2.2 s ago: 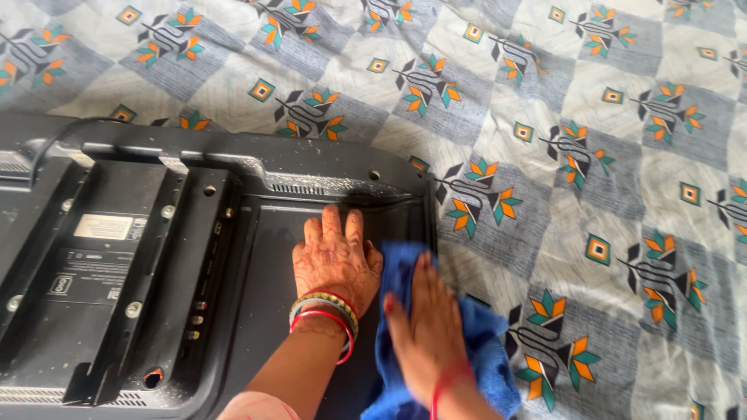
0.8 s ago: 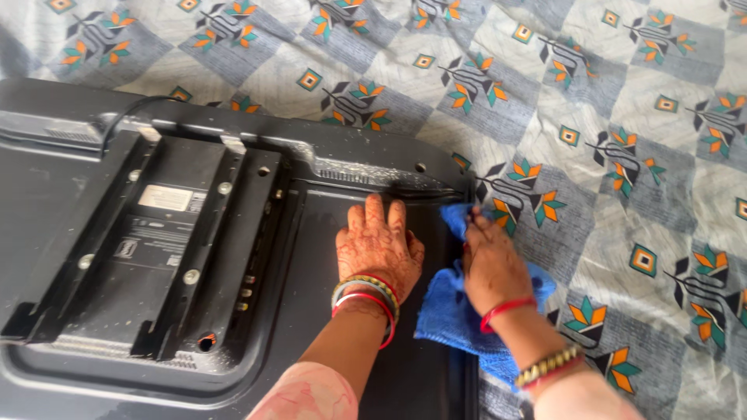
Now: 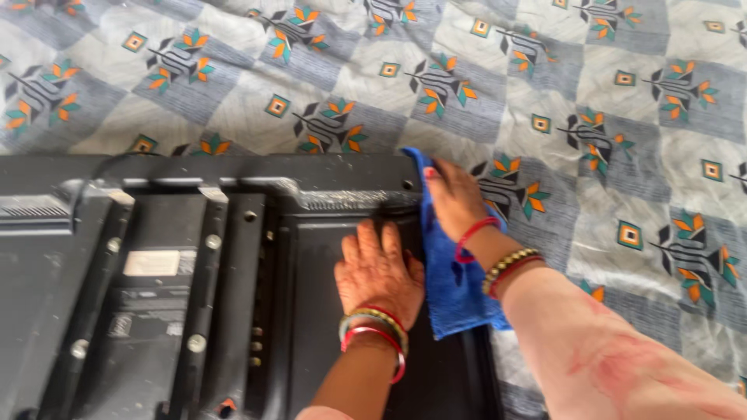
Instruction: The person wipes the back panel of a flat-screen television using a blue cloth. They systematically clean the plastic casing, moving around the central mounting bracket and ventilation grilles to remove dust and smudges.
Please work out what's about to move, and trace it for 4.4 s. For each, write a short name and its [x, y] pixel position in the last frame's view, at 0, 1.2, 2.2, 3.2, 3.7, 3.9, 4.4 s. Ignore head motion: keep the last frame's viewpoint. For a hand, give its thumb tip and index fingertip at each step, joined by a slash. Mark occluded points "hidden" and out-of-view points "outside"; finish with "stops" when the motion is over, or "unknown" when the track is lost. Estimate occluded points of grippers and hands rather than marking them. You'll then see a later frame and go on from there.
blue cloth: [455, 251] [423, 152] [402, 137] [403, 149] [382, 157] [395, 155] [372, 163]
left hand: [410, 257]/[384, 220] [342, 169]/[321, 155] [323, 171]/[324, 167] [301, 168]/[279, 168] [246, 179]/[263, 175] [254, 169]/[254, 173] [252, 167]/[252, 172]
right hand: [428, 171]/[430, 162] [329, 158]/[332, 160] [382, 169]/[373, 158] [342, 158]/[343, 156] [293, 159]/[302, 151] [355, 162]/[361, 157] [276, 170]/[272, 159]

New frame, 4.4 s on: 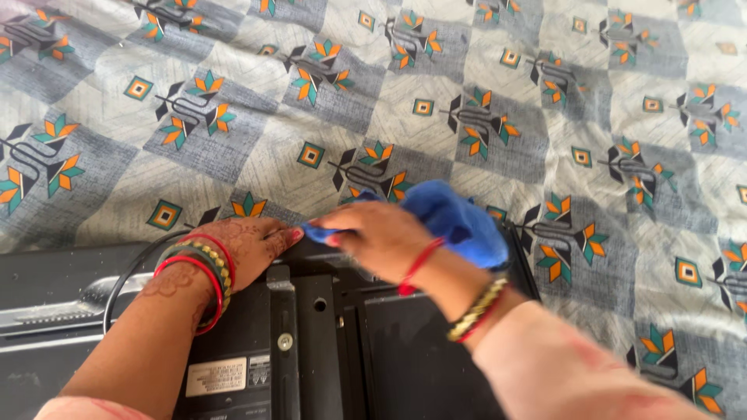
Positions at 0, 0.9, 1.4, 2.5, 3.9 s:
blue cloth: [438, 224] [465, 214] [459, 211] [384, 217] [390, 230]
left hand: [294, 233]/[283, 232] [298, 227]/[297, 226] [330, 218]/[323, 225] [228, 215]/[221, 226] [214, 223]/[212, 235]
right hand: [330, 240]/[319, 225] [389, 227]/[384, 213] [375, 210]/[377, 191] [226, 232]/[233, 226] [382, 234]/[368, 222]

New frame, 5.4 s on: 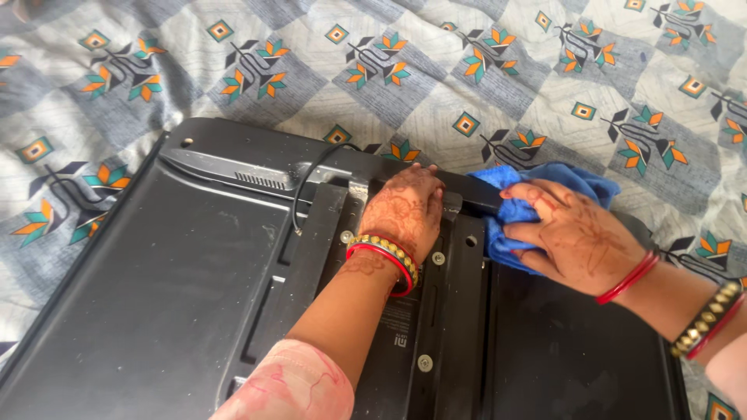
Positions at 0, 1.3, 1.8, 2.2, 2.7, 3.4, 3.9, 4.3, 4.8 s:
blue cloth: [539, 210] [547, 217] [543, 210] [546, 210] [553, 209] [556, 215] [563, 215] [565, 214] [570, 221]
left hand: [437, 189]/[439, 182] [433, 205]/[423, 172] [430, 217]/[424, 175] [435, 214]/[426, 172] [436, 215]/[428, 172] [436, 217]/[429, 174] [436, 212]/[427, 168] [466, 194]/[457, 153] [498, 213]/[501, 182]
right hand: [517, 262]/[500, 236] [484, 223]/[482, 175] [488, 203]/[473, 168] [479, 210]/[483, 172] [486, 210]/[483, 167] [484, 214]/[484, 169] [502, 227]/[518, 164] [481, 220]/[508, 169] [496, 198]/[496, 176]

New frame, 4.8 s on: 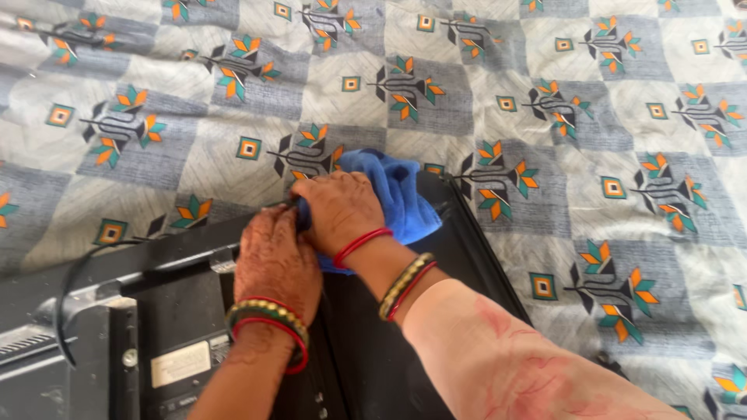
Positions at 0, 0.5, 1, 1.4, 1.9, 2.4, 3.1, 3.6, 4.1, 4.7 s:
blue cloth: [376, 204] [374, 201] [368, 208] [392, 199] [393, 204] [387, 206] [389, 202] [388, 203] [386, 200] [390, 206]
left hand: [304, 235]/[294, 204] [307, 244]/[295, 202] [306, 246]/[286, 198] [304, 254]/[287, 202] [306, 259]/[283, 202] [313, 254]/[286, 201] [336, 263]/[300, 191] [325, 265]/[293, 192] stops
right hand: [304, 216]/[296, 195] [302, 227]/[293, 196] [338, 245]/[301, 186] [320, 253]/[331, 173] [361, 243]/[331, 177] [334, 239]/[333, 174] [349, 230]/[326, 178] [315, 238]/[316, 176] [307, 243]/[318, 186] [320, 240]/[325, 189]

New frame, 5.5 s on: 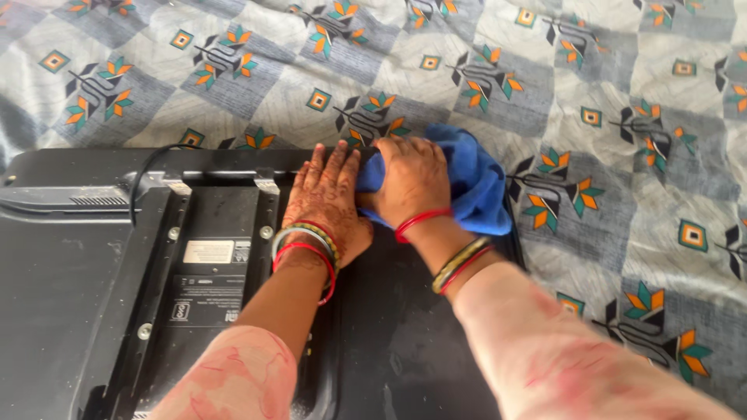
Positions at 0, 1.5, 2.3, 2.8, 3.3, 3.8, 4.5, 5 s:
blue cloth: [444, 181] [462, 183] [442, 183] [444, 176] [448, 186] [473, 211] [517, 203] [441, 227]
right hand: [362, 196]/[379, 146] [398, 211]/[415, 146] [413, 211]/[415, 183] [423, 194]/[430, 179] [410, 205]/[429, 179] [423, 242]/[425, 215] [468, 234]/[475, 216] [381, 256]/[378, 227]

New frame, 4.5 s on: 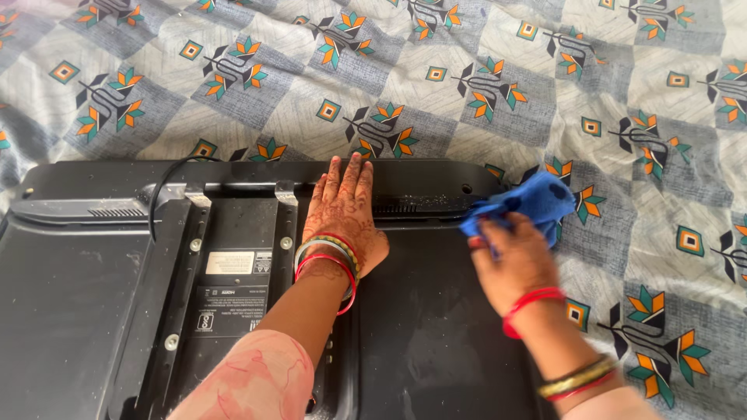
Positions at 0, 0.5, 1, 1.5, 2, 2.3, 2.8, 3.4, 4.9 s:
blue cloth: [523, 210] [450, 235] [445, 261] [432, 353] [440, 263] [439, 311] [438, 336] [489, 301] [470, 394]
left hand: [373, 229]/[364, 160] [374, 217]/[361, 162] [377, 214]/[361, 164] [393, 264]/[369, 214] [406, 321]/[374, 271] [391, 316]/[365, 268] [395, 316]/[373, 269] [394, 319]/[371, 272] [404, 386]/[378, 340]
right hand: [476, 241]/[482, 223] [393, 263]/[389, 235] [382, 268]/[376, 243] [388, 407]/[374, 377] [395, 286]/[377, 250] [383, 352]/[381, 292] [373, 388]/[368, 323] [431, 291]/[465, 249] outside/[394, 360]

